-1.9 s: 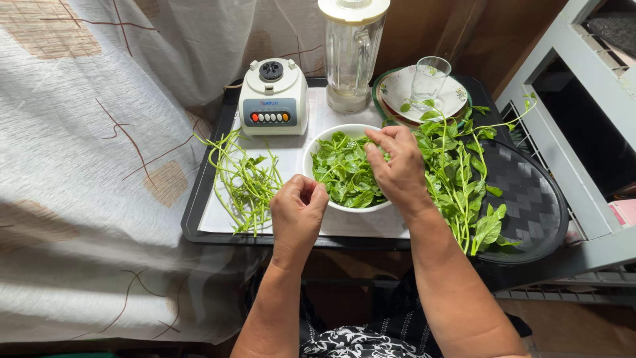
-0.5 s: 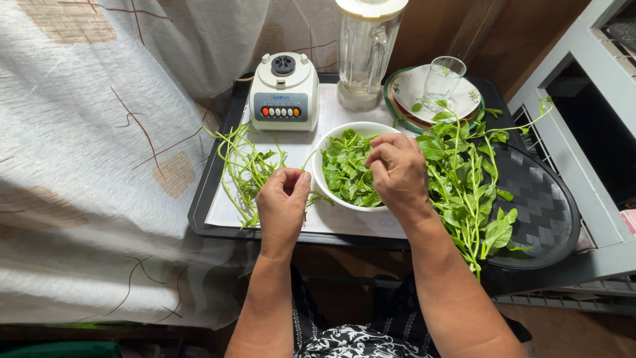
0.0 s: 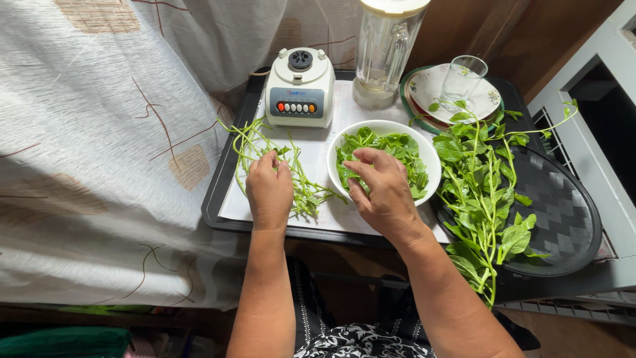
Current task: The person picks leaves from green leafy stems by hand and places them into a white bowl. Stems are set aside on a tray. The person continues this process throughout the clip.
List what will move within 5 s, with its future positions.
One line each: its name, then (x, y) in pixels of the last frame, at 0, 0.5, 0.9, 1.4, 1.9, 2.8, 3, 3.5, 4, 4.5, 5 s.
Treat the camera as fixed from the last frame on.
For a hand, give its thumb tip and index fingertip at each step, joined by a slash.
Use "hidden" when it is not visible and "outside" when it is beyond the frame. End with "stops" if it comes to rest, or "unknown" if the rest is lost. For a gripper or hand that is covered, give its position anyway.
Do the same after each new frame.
leafy green stem: hidden hidden hidden (506, 194) (515, 172) (405, 109) (389, 121) (361, 137) (352, 127) (350, 137) (364, 133)
left hand: (284, 160)/(275, 152) (334, 172)/(330, 160) (421, 203)/(424, 185) (497, 255)/(507, 237) (488, 244)/(496, 227) (386, 182)/(391, 183) (373, 177)/(379, 179) (358, 161)/(362, 159) (357, 159)/(358, 152) (356, 160)/(354, 151) (361, 166)/(361, 154)
right hand: (349, 182)/(347, 163) (376, 190)/(373, 171) (517, 191)/(510, 177) (490, 210)/(497, 197) (521, 186)/(531, 170) (406, 153)/(399, 130) (389, 154)/(386, 131) (379, 187)/(374, 173) (379, 183)/(382, 177) (399, 157)/(397, 145) (373, 175)/(370, 160)

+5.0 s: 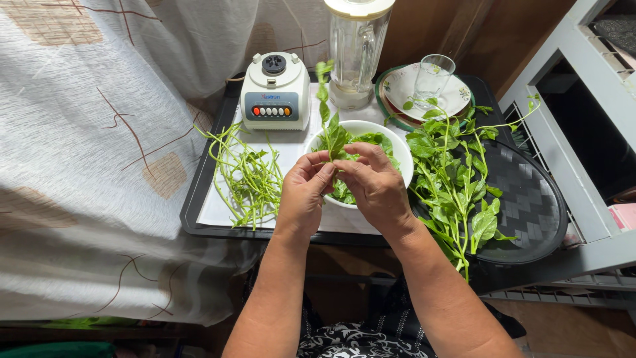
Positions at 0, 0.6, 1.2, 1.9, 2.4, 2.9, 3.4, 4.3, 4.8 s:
leafy green stem: (330, 134) (325, 138) (338, 132) (342, 135) (340, 139) (342, 138) (341, 141) (347, 151) (349, 140)
left hand: (330, 167)/(330, 156) (330, 166)/(331, 157) (332, 170)/(338, 158) (333, 171)/(337, 157) (337, 173)/(339, 158) (339, 171)/(342, 157) (336, 174)/(338, 159) stops
right hand: (339, 176)/(335, 161) (356, 162)/(355, 154) (343, 171)/(332, 156) (352, 169)/(351, 163) (346, 165)/(343, 149) (346, 163)/(349, 157) (368, 148)/(367, 133) (341, 178)/(343, 171) (368, 154)/(369, 150)

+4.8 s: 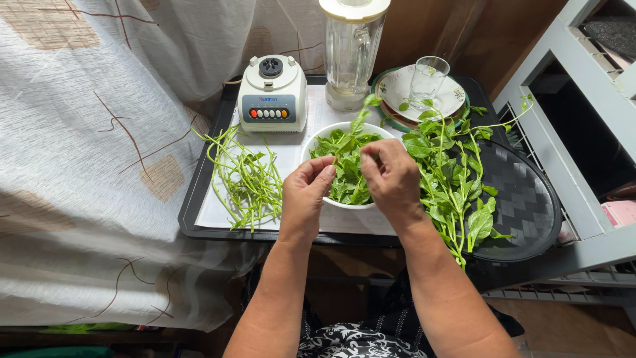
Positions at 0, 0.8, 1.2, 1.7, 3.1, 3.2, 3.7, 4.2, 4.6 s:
leafy green stem: (346, 142) (341, 145) (339, 146) (344, 149) (335, 151) (336, 151) (338, 146) (326, 154) (324, 161)
left hand: (332, 169)/(335, 160) (338, 176)/(338, 165) (340, 178)/(340, 164) (341, 185)/(345, 170) (334, 190)/(334, 160) (335, 189)/(335, 160) (331, 169)/(334, 163) (318, 172)/(324, 170) (314, 177)/(323, 176)
right hand: (365, 155)/(365, 151) (345, 162)/(348, 157) (346, 169)/(347, 161) (369, 148)/(367, 124) (347, 169)/(343, 156) (345, 170)/(342, 159) (337, 177)/(340, 169) (351, 161)/(357, 152) (365, 141)/(363, 121)

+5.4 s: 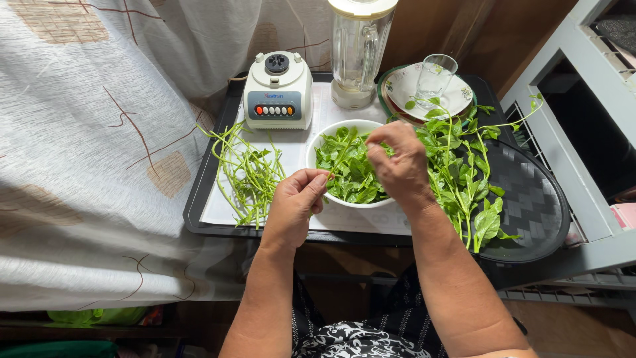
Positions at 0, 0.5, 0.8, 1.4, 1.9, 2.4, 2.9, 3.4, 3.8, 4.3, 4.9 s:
leafy green stem: (335, 166) (333, 167) (333, 168) (331, 173) (330, 171) (338, 174) (306, 178) hidden hidden hidden hidden
left hand: (323, 177)/(329, 177) (326, 177)/(330, 174) (323, 172)/(329, 170) (325, 180)/(327, 176) (325, 177)/(328, 176) (333, 179)/(338, 175) (305, 170)/(307, 155) (271, 161)/(263, 143) (310, 168)/(305, 146) (365, 166)/(367, 140) (363, 172)/(367, 154)
right hand: (372, 146)/(370, 144) (350, 158)/(347, 147) (348, 165)/(349, 159) (384, 145)/(382, 143) (337, 172)/(334, 164) (349, 172)/(351, 169) (372, 139)/(369, 130) (362, 174)/(360, 165) (348, 178)/(345, 156) (372, 176)/(374, 153) (375, 179)/(372, 179)

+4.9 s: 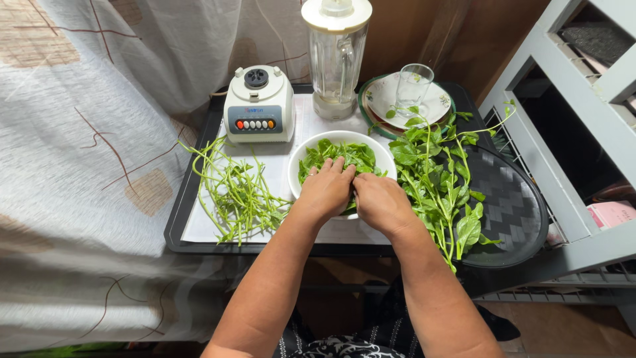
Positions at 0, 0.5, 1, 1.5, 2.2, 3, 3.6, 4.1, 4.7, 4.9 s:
long curved leafy stem: hidden hidden hidden (443, 212) (458, 200) (483, 199) (494, 186) (568, 133) (499, 140) (485, 161)
left hand: (348, 183)/(351, 164) (357, 182)/(357, 162) (369, 173)/(374, 152) (415, 210)/(431, 194) (421, 202)/(438, 174) (409, 169)/(421, 158) (419, 192)/(438, 179) (414, 198)/(415, 195) (433, 207)/(456, 201) (428, 198)/(443, 192)
right hand: (359, 190)/(357, 190) (361, 187)/(360, 177) (419, 178)/(416, 169) (441, 208)/(445, 198) (458, 192)/(459, 173) (483, 189)/(475, 174) (499, 176)/(492, 160) (578, 135)/(577, 119) (497, 145)/(495, 130) (483, 154)/(479, 138)

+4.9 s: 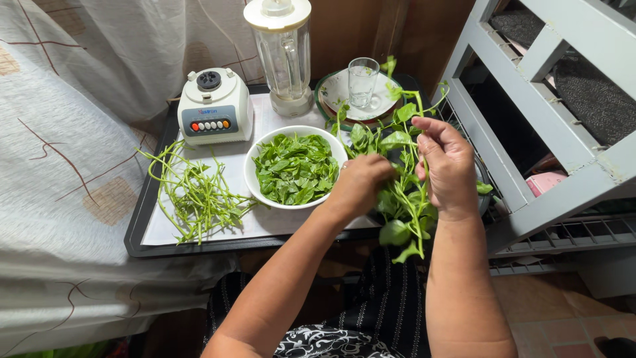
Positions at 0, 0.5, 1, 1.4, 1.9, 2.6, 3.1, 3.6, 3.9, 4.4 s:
long curved leafy stem: (422, 144) (450, 113) (359, 134) (289, 128) (268, 142) (243, 130) (214, 145) (217, 142) (225, 144) (219, 141)
left hand: (381, 184)/(393, 177) (367, 182)/(382, 176) (355, 196)/(352, 185) (294, 182)/(295, 178) (274, 181)/(278, 177) (251, 178)/(257, 176) (235, 176)/(240, 175) (242, 176)/(247, 172) (247, 175)/(252, 172) (241, 177)/(249, 173)
right hand: (420, 137)/(415, 124) (450, 109)/(444, 97) (349, 129)/(350, 112) (300, 148)/(295, 123) (280, 187)/(278, 178) (290, 177)/(288, 172) (306, 163)/(302, 151) (266, 199)/(265, 191) (280, 200)/(279, 193) (300, 168)/(294, 156)

